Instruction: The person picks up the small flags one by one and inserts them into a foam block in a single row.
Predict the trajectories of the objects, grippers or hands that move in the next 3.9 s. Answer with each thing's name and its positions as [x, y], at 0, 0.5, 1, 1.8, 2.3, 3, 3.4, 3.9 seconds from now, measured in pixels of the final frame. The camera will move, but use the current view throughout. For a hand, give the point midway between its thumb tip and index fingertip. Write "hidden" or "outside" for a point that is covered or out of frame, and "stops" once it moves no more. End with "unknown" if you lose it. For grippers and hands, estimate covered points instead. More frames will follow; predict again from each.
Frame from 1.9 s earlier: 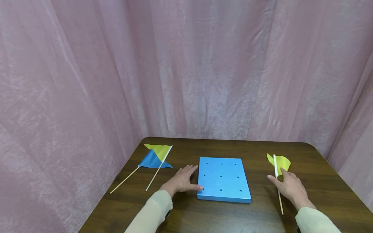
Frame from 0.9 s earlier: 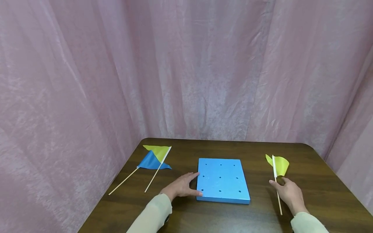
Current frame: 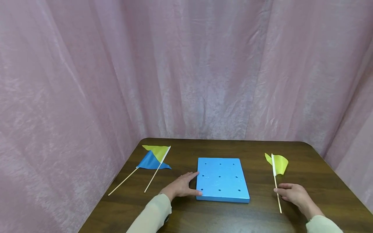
small yellow flag: [275, 170] [275, 170] [275, 170] [272, 169] [271, 169] [268, 165] [267, 157] [258, 144]
right hand: [274, 187] [273, 191] [274, 193] [275, 192] [274, 191] [271, 186] [265, 179] [254, 168]

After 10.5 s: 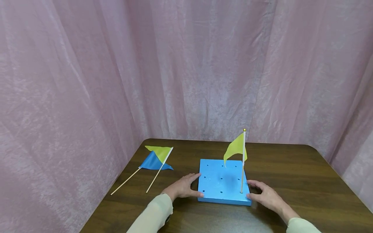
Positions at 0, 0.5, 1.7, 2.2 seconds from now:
left hand: [200, 183] [201, 183] [182, 172] [165, 168]

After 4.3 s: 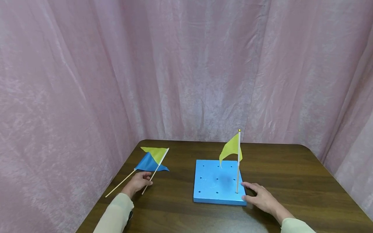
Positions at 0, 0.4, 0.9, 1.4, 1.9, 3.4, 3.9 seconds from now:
small yellow flag: [160, 162] [160, 161] [160, 161] [161, 161] [162, 162] [171, 142] [179, 135]
left hand: [150, 178] [150, 179] [150, 179] [151, 179] [152, 178] [164, 162] [173, 156]

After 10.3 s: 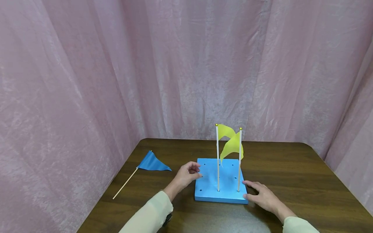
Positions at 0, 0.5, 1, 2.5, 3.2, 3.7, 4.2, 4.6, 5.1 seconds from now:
left hand: [199, 170] [188, 167] [175, 165] [135, 170] [130, 174] [130, 174] [133, 176] [132, 180] [132, 182]

